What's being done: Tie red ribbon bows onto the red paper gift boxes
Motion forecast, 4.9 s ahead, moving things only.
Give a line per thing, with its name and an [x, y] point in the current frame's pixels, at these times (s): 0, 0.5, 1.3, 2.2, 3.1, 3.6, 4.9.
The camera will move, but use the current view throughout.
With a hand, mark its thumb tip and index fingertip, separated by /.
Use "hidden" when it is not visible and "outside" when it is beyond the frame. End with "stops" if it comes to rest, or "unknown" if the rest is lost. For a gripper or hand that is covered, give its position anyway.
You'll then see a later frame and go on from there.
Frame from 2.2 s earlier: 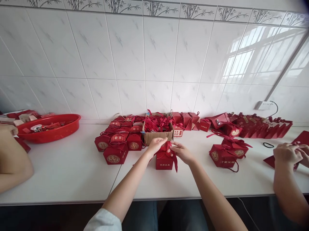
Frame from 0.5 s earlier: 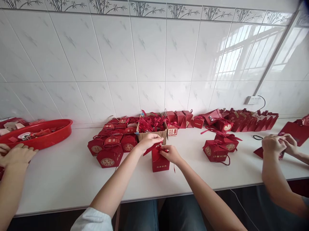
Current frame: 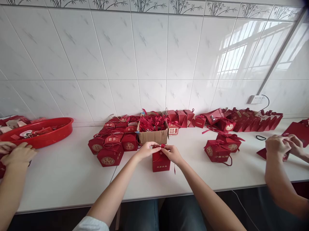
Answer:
red satin ribbon: [162, 147] [161, 148] [160, 149] [162, 153] stops
left hand: [161, 147]/[160, 147] [161, 150]/[158, 149] [158, 149]/[159, 148] [159, 151]/[160, 153] [157, 151]/[158, 152] [158, 149]/[157, 151] [161, 155]/[156, 152]
right hand: [162, 149]/[161, 154] [162, 148]/[163, 147] unknown

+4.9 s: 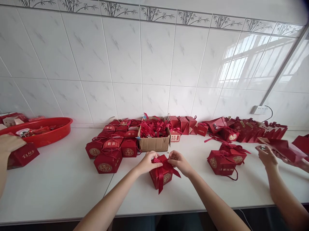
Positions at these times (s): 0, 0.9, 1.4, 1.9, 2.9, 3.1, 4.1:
small red gift box: [161, 175] [163, 175] [162, 175] [163, 176] [156, 170] [156, 172] [150, 196]
red satin ribbon: [164, 165] [165, 164] [165, 163] [165, 165] [159, 160] [159, 161] [153, 182]
left hand: [163, 164]/[157, 161] [166, 163]/[162, 162] [166, 161]/[161, 163] [165, 164]/[159, 164] [156, 154]/[152, 158] [157, 156]/[153, 159] [148, 176]/[142, 186]
right hand: [168, 161]/[171, 158] [170, 159]/[172, 156] [169, 158]/[172, 156] [169, 157]/[173, 155] [166, 157]/[170, 163] [166, 157]/[170, 162] [160, 172]/[162, 177]

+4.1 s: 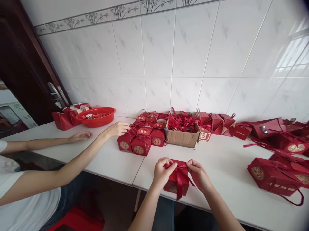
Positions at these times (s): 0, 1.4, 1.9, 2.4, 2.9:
small red gift box: [176, 180] [202, 170] [222, 137] [218, 136] [218, 136]
red satin ribbon: [180, 169] [206, 163] [223, 132] [218, 130] [218, 130]
left hand: [175, 162]/[170, 169] [178, 180]/[176, 170] [177, 181]/[177, 172] stops
right hand: [187, 162]/[189, 168] [205, 177]/[218, 156] [216, 141]/[236, 137] [214, 145]/[215, 144] [213, 147]/[214, 145]

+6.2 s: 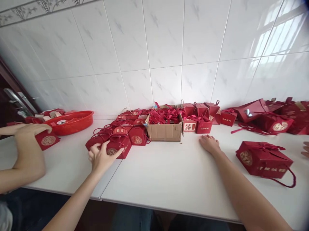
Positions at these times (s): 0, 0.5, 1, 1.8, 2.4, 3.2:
red hexagonal gift box with cord handles: [118, 147] [132, 158] [165, 153] [171, 154] [169, 150] [165, 151]
left hand: [122, 148]/[110, 141] [126, 161]/[123, 149] [161, 150]/[157, 138] [160, 146]/[154, 153] [158, 151]/[155, 156] [144, 142]/[140, 145]
right hand: [201, 139]/[202, 137] [201, 140]/[202, 138] [201, 139]/[202, 137] [167, 139]/[167, 138] [177, 131]/[176, 130] [179, 123]/[179, 121]

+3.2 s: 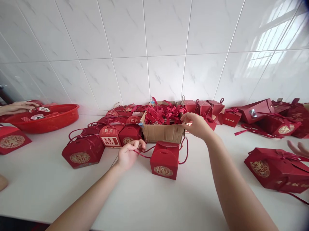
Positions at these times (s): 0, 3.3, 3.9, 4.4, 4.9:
red hexagonal gift box with cord handles: [165, 160] [168, 171] [169, 170] stops
left hand: [136, 148]/[132, 152] [162, 181]/[167, 152] [162, 170]/[167, 156] [167, 165]/[171, 158] [172, 168]/[167, 163]

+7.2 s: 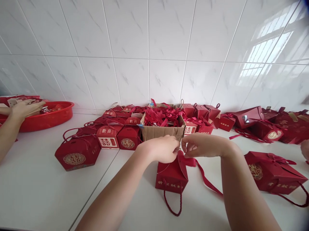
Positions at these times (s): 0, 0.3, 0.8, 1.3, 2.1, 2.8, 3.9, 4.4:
red hexagonal gift box with cord handles: [172, 174] [172, 174] [171, 172] [171, 171] [173, 168] [172, 168] [171, 165] [168, 164]
red satin ribbon: [200, 169] [197, 166] [187, 161] [189, 161] [191, 161] [190, 161] [150, 130] [157, 143]
left hand: [176, 155]/[173, 157] [178, 139]/[175, 145] [172, 160]/[159, 159] [167, 164]/[161, 158] [162, 152]/[157, 158] [166, 149]/[161, 151] [131, 95]/[138, 92] [130, 98]/[137, 92]
right hand: [188, 156]/[189, 155] [182, 146]/[177, 147] [202, 121]/[202, 125] unknown

